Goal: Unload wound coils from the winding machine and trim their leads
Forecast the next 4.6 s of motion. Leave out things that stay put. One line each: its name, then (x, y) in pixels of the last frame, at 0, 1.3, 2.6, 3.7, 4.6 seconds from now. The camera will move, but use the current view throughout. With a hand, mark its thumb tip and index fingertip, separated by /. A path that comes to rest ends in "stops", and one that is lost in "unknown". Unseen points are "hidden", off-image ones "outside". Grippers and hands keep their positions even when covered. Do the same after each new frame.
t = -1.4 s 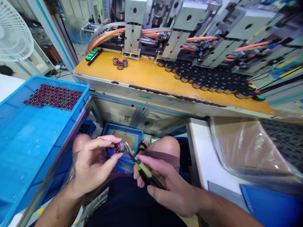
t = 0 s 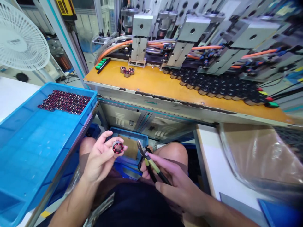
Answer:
green and black wire cutters: (151, 163) (153, 80) (152, 70) (156, 75) (166, 77)
red wound coil: (118, 148) (51, 121) hidden hidden hidden
red wound coil: (127, 74) (127, 74) (114, 71) (118, 135) (137, 158)
left hand: (115, 150)/(112, 134) (54, 116)/(53, 116) (119, 72)/(109, 61) (120, 140)/(109, 123) (138, 165)/(131, 143)
right hand: (152, 182)/(141, 155) (151, 84)/(155, 81) (148, 77)/(153, 74) (150, 87)/(150, 80) (145, 173)/(150, 162)

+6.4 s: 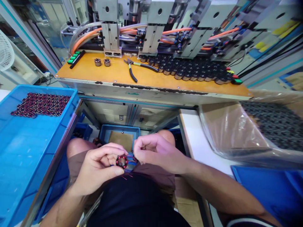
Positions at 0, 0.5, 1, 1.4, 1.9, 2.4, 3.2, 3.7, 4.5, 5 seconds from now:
red wound coil: (122, 161) (127, 171) (121, 166) (122, 168) (124, 169) (122, 170) (121, 164) (122, 155) (124, 162) (122, 160)
left hand: (124, 172)/(124, 156) (128, 183)/(130, 163) (123, 177)/(124, 160) (125, 181)/(126, 162) (126, 188)/(127, 161) (121, 188)/(126, 165) (127, 180)/(124, 157) (122, 167)/(123, 151) (122, 171)/(128, 158) (102, 188)/(109, 165)
right hand: (129, 160)/(137, 161) (122, 166)/(121, 158) (125, 158)/(130, 162) (128, 161)/(131, 171) (131, 166)/(135, 175) (137, 173)/(131, 165) (129, 161)/(127, 166) (131, 158)/(130, 162) (135, 165)/(130, 170) unknown

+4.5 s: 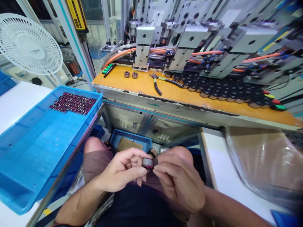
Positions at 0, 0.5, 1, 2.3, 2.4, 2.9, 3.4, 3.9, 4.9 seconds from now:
red wound coil: (148, 163) (147, 161) (147, 158) (150, 160) (150, 161) (144, 153) (152, 150) (150, 156) (147, 153)
left hand: (146, 171)/(150, 161) (133, 178)/(138, 162) (143, 174)/(139, 165) (150, 175)/(148, 156) (149, 172)/(147, 157) (144, 164)/(140, 155) (128, 140)/(128, 136) (149, 162)/(153, 148) (144, 160)/(153, 154)

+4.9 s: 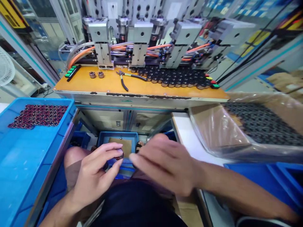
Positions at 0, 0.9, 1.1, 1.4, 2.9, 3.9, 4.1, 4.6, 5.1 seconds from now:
green and black wire cutters: (127, 78) (122, 79) (126, 87) (139, 115) (135, 163) (130, 169) (131, 169) (128, 126) (121, 83)
red wound coil: (119, 154) (95, 151) (90, 150) (96, 148) (106, 151) (108, 154) (108, 154) (101, 152) (40, 172)
left hand: (118, 162)/(124, 155) (95, 160)/(95, 155) (90, 158)/(89, 153) (96, 154)/(96, 150) (106, 159)/(102, 155) (106, 164)/(95, 159) (106, 164)/(95, 158) (100, 155)/(98, 149) (36, 170)/(41, 165)
right hand: (144, 160)/(135, 152) (113, 86)/(123, 79) (121, 95)/(126, 84) (140, 125)/(132, 110) (136, 183)/(126, 156) (137, 191)/(123, 160) (136, 186)/(120, 161) (130, 134)/(118, 116) (118, 87)/(123, 84)

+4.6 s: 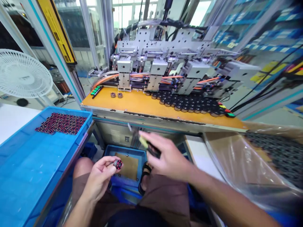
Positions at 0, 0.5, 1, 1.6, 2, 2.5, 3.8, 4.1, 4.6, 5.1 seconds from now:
green and black wire cutters: (144, 143) (136, 101) (136, 102) (134, 100) (135, 98) (132, 99) (136, 101) stops
red wound coil: (117, 165) (58, 175) hidden hidden hidden hidden hidden hidden hidden hidden
copper wound coil: (113, 95) (113, 95) (113, 95) (113, 95) (110, 94) (88, 109) (121, 164) (130, 171) (131, 174) (131, 177)
left hand: (116, 167)/(114, 161) (57, 172)/(60, 169) unknown
right hand: (147, 151)/(136, 132) (135, 105)/(139, 103) (136, 104)/(139, 104) (134, 103)/(137, 103) (132, 102)/(136, 100) (129, 103)/(132, 101) (139, 207)/(134, 199) (131, 174)/(138, 172) (135, 175)/(139, 175) (135, 172)/(140, 177)

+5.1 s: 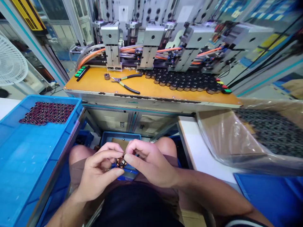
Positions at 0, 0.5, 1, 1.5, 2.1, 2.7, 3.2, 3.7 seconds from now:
copper wound coil: (121, 162) (124, 163) (130, 167) (128, 166) (125, 167) (125, 170) (126, 170) (128, 164)
left hand: (123, 170)/(123, 156) (124, 169)/(126, 156) (129, 174)/(133, 157) (127, 173)/(130, 159) (127, 178)/(129, 159) (123, 183)/(128, 163) (125, 183)/(130, 164) (128, 173)/(130, 159)
right hand: (124, 157)/(130, 160) (130, 154)/(136, 161) (126, 155)/(131, 159) (134, 159)/(134, 166) (133, 164)/(136, 172) (138, 171)/(132, 164) (136, 173)/(134, 173) (137, 166)/(136, 170)

